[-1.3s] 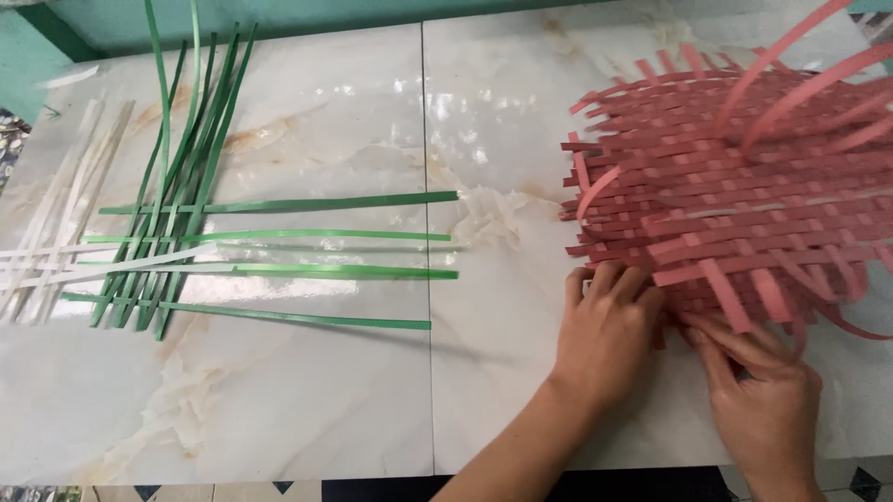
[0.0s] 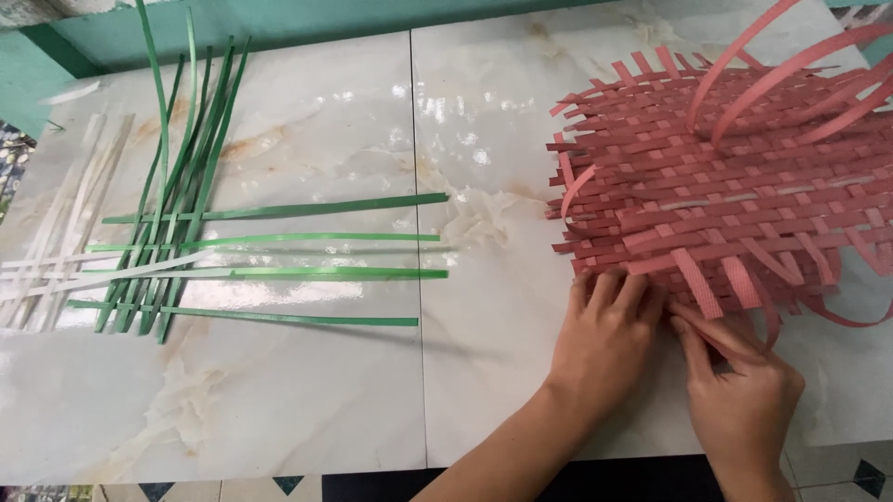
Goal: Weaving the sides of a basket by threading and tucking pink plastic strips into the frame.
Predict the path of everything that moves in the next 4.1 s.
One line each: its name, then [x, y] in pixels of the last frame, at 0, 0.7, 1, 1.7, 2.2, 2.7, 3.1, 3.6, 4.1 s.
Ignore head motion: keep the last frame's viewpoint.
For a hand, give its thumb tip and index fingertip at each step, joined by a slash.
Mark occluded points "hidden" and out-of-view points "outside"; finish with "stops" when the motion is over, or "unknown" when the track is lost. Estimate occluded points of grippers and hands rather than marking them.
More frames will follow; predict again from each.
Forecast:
pink woven plastic basket: [723, 192] [731, 188] [740, 183] [736, 183] stops
left hand: [643, 312]/[651, 294] [631, 315]/[642, 306] [645, 275]/[663, 274] [639, 309]/[658, 294] [635, 298]/[650, 300] [641, 285]/[669, 274] [636, 297]/[667, 284] [637, 310]/[654, 288] [640, 318]/[655, 296]
right hand: [686, 317]/[678, 306] [697, 322]/[690, 333] [699, 321]/[695, 324] [697, 328]/[698, 302] [703, 325]/[696, 328] [705, 327]/[694, 320] [710, 329]/[695, 324] stops

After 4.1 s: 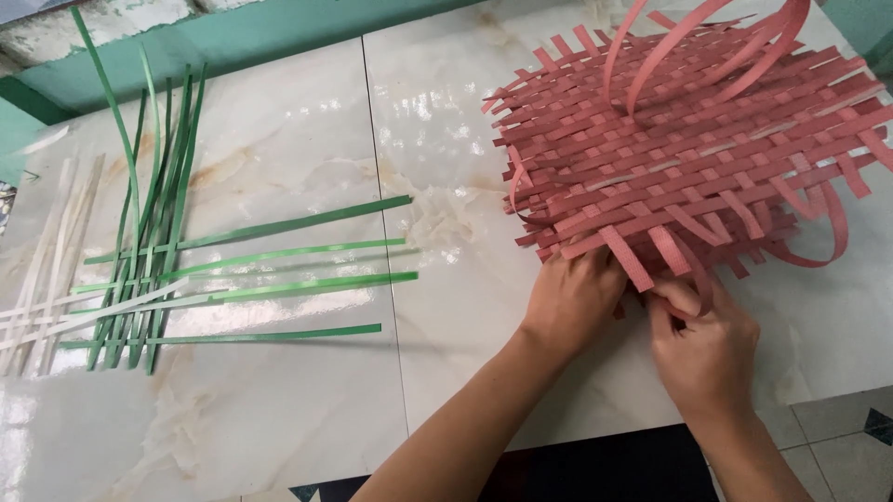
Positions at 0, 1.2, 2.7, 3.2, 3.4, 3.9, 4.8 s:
pink woven plastic basket: [673, 151] [672, 152] [675, 163] [679, 162] [679, 165] [686, 155] [702, 149]
left hand: [605, 294]/[614, 271] [601, 280]/[617, 269] [575, 276]/[598, 271] [582, 278]/[606, 270] [590, 278]/[609, 264] [577, 282]/[605, 263] [628, 250]/[635, 280]
right hand: [670, 293]/[651, 296] [659, 314]/[665, 330] [655, 306]/[667, 317] [663, 311]/[664, 312] [659, 313]/[666, 313] [715, 330]/[681, 291] [690, 254]/[664, 267]

